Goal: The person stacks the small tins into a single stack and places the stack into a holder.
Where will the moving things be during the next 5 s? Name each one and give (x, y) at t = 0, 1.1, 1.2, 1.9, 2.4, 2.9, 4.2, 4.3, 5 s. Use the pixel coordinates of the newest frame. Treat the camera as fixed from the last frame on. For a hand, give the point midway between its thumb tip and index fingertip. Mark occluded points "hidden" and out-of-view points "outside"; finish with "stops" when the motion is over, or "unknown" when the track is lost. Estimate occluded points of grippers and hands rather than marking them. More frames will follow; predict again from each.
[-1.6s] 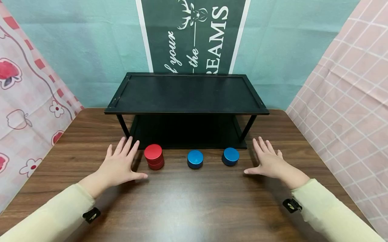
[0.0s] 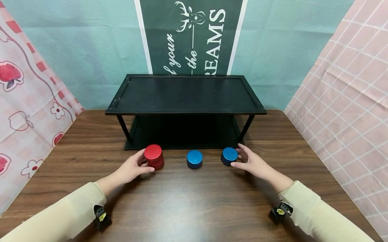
blue round tin: (229, 157) (229, 156) (229, 157) (232, 153) (234, 150) (235, 148) (238, 143) (238, 143) (239, 139)
right hand: (241, 154) (235, 156) (236, 156) (238, 153) (239, 151) (240, 149) (243, 143) (243, 142) (245, 138)

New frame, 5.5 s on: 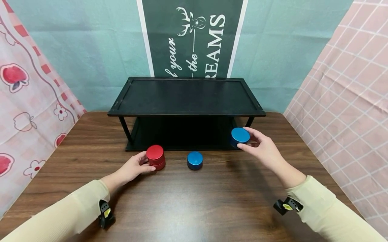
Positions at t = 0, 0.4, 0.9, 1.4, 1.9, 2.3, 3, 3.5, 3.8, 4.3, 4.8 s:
blue round tin: (240, 138) (237, 139) (229, 139) (219, 138) (215, 138) (210, 138) (203, 138) (197, 139) (195, 138) (191, 138) (188, 138)
right hand: (246, 137) (243, 138) (234, 137) (225, 136) (220, 137) (215, 137) (208, 137) (201, 137) (199, 137) (196, 138) (192, 136)

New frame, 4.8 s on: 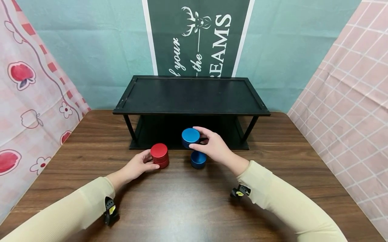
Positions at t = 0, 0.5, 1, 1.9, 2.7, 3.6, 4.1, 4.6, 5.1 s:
blue round tin: (191, 138) (186, 140) (181, 141) (171, 144) (160, 145) (158, 147) stops
right hand: (195, 137) (190, 138) (185, 141) (174, 143) (163, 144) (160, 146) (161, 146) (170, 144) (185, 143)

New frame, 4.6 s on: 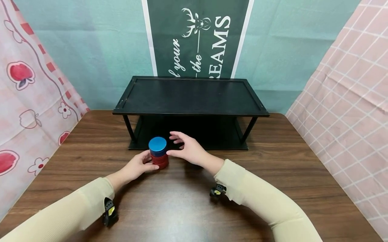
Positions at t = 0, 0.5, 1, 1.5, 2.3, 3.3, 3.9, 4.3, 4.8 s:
blue round tin: (199, 159) (199, 159) (199, 159) (200, 159) (204, 154) (211, 136) (213, 135) (214, 136) (222, 121)
right hand: (171, 143) (186, 142) (201, 151) (201, 160) (205, 154) (210, 141) (210, 140) (210, 140) (210, 136)

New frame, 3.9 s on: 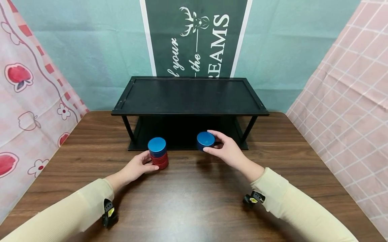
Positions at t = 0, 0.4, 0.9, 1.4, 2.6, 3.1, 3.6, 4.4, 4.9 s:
blue round tin: (206, 141) (206, 142) (206, 137) (201, 138) (184, 134) (172, 134) (162, 135) (155, 139) (155, 140)
right hand: (210, 141) (209, 141) (209, 137) (204, 137) (187, 133) (175, 132) (165, 133) (157, 137) (158, 138)

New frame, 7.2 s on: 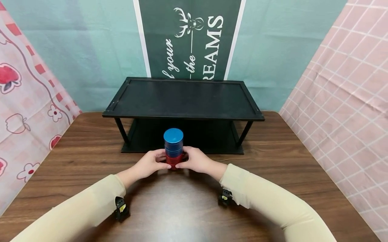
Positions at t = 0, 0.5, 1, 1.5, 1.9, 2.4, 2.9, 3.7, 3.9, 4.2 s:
red round tin stack: (174, 159) (181, 161) (188, 160) (192, 159) (193, 158) (192, 155) (191, 148) (194, 140) (195, 138) (194, 134)
blue round tin: (174, 149) (181, 151) (189, 150) (192, 149) (194, 147) (193, 143) (193, 135) (196, 125) (196, 123) (196, 117)
blue round tin: (173, 138) (181, 140) (190, 139) (194, 138) (196, 136) (195, 131) (195, 121) (197, 110) (198, 107) (197, 101)
left hand: (174, 160) (182, 161) (188, 160) (192, 159) (193, 158) (192, 155) (192, 149) (195, 140) (194, 138) (195, 133)
right hand: (178, 161) (186, 163) (192, 162) (196, 161) (197, 160) (197, 156) (197, 149) (200, 141) (200, 138) (200, 134)

